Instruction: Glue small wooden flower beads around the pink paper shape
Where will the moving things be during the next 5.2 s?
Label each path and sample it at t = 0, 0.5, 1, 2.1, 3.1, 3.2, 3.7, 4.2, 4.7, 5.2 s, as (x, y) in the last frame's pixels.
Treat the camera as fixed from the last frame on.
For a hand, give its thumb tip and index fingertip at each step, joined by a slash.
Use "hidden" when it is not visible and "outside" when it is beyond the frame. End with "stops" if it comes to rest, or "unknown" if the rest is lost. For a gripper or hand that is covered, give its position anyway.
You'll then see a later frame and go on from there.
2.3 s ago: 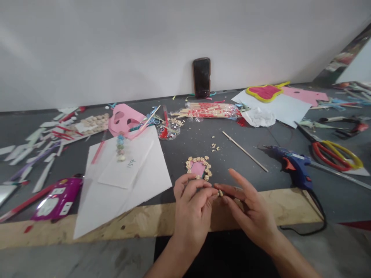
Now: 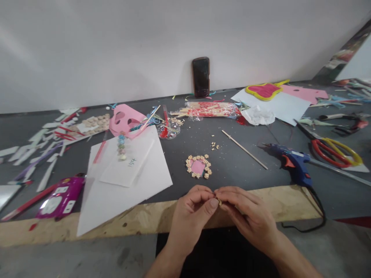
small wooden flower bead: (220, 202) (220, 202) (219, 201) (221, 207) (241, 183) (241, 178) (229, 165) (227, 171) stops
left hand: (216, 198)/(219, 204) (218, 198)/(219, 205) (215, 197)/(218, 205) (221, 204)/(220, 210) (238, 179)/(238, 183) (239, 175)/(240, 178) (228, 163)/(228, 166) (227, 168)/(229, 171) (210, 155)/(213, 157) (217, 151)/(222, 150)
right hand: (224, 203)/(216, 199) (223, 203)/(215, 199) (223, 203)/(217, 199) (226, 204)/(220, 203) (241, 196)/(235, 168) (243, 195)/(232, 181) (351, 205)/(340, 207) (356, 202)/outside (308, 173)/(305, 164) (240, 176)/(231, 172)

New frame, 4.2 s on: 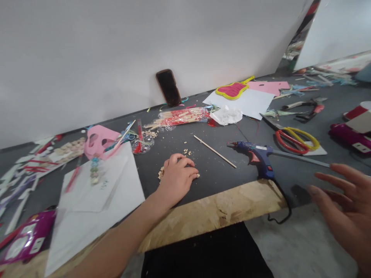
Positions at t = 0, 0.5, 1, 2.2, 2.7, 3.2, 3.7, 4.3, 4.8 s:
small wooden flower bead: (198, 175) (198, 175) (198, 175) (198, 191) (246, 153) (201, 176) stops
left hand: (195, 172)/(200, 175) (179, 162)/(183, 163) (183, 157)/(189, 155) (195, 190)/(199, 193) (144, 159)/(143, 147) (184, 155)/(184, 158) (178, 153)/(180, 157) (186, 192)/(191, 196) (193, 205)/(195, 204)
right hand: (308, 186)/(325, 167) (265, 165)/(263, 156) (205, 179)/(198, 176) (199, 194)/(196, 187) (247, 157)/(246, 151) (203, 176)/(200, 174) (203, 182)/(200, 171) (253, 157)/(266, 160) unknown

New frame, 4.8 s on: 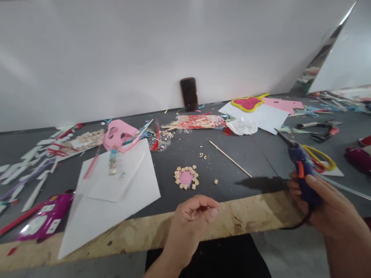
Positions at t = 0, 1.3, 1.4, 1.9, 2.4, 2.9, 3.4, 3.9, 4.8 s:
blue hot glue gun: hidden (263, 210) (263, 210) (264, 211) (281, 169) (272, 165) stops
small wooden flower bead: (216, 181) (216, 181) (216, 181) (216, 181) (216, 181) (216, 181) (215, 181) (215, 181) (217, 205)
tiny wooden stick piece: (219, 208) (212, 199) (212, 199) (212, 199) (203, 200) (204, 208) (202, 209) (204, 210) (211, 208)
left hand: (218, 207)/(218, 206) (213, 198)/(205, 198) (213, 198)/(205, 198) (213, 199)/(205, 199) (202, 199)/(194, 201) (203, 207)/(197, 211) (202, 209)/(196, 211) (204, 211)/(197, 213) (212, 207)/(206, 209)

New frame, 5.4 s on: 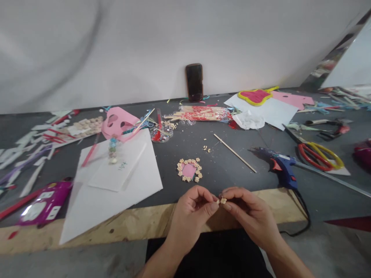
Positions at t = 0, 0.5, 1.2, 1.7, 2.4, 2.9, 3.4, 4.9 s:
small wooden flower bead: (223, 201) (223, 201) (224, 203) (222, 206) (221, 207) (221, 207) (220, 207) (218, 178)
left hand: (219, 202)/(212, 203) (221, 202)/(212, 203) (223, 203)/(212, 204) (224, 204)/(213, 204) (221, 203)/(212, 200) (221, 204)/(211, 203) (220, 203)/(212, 201) (206, 138)/(206, 141)
right hand: (224, 202)/(223, 199) (224, 201)/(223, 199) (227, 204)/(229, 201) (226, 205)/(225, 202) (224, 206)/(224, 202) (223, 208)/(220, 204) (223, 210)/(222, 208) (225, 186)/(224, 172)

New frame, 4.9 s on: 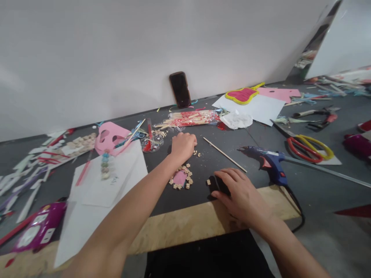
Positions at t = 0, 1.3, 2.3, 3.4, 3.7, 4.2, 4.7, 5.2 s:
blue hot glue gun: (271, 160) (270, 159) (265, 176) (248, 195) (248, 196) (247, 197) (249, 197) (267, 179)
tiny wooden stick piece: hidden (204, 214) (202, 201) (200, 199) (201, 198) (201, 199) (201, 199) (198, 199)
left hand: (195, 142)/(195, 145) (202, 211)/(205, 215) (203, 197)/(201, 200) (200, 196)/(200, 198) (201, 195)/(200, 197) (201, 196)/(200, 199) (201, 196)/(200, 199) (196, 196)/(196, 198)
right hand: (215, 189)/(213, 175) (273, 171)/(274, 164) (271, 187)/(265, 181) (254, 210)/(244, 192) (254, 210)/(243, 195) (254, 208)/(243, 197) (255, 210)/(243, 197) (266, 186)/(261, 182)

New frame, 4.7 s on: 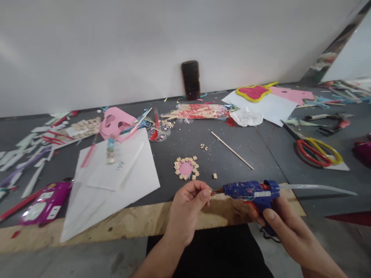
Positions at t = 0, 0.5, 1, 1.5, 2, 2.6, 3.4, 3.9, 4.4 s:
blue hot glue gun: (257, 194) (277, 178) (273, 157) (271, 159) stops
small wooden flower bead: (215, 176) (215, 176) (215, 176) (214, 174) (215, 191) (225, 177) (225, 186) (224, 186) (220, 196)
tiny wooden stick piece: (211, 192) (207, 191) (201, 194) (200, 195) (209, 195) (209, 197) (208, 198) (209, 198) (213, 200)
left hand: (212, 188)/(209, 191) (206, 188)/(205, 189) (199, 190)/(199, 192) (198, 193)/(199, 195) (207, 191)/(206, 196) (208, 193)/(208, 197) (207, 193)/(207, 197) (208, 195)/(207, 199) (211, 196)/(210, 199)
right hand: (264, 207)/(251, 193) (277, 185)/(270, 180) (268, 161)/(268, 158) (218, 175)/(212, 172) (216, 194)/(213, 186) (225, 180)/(224, 178) (232, 188)/(228, 189) (237, 187)/(220, 184) (220, 196)/(217, 194)

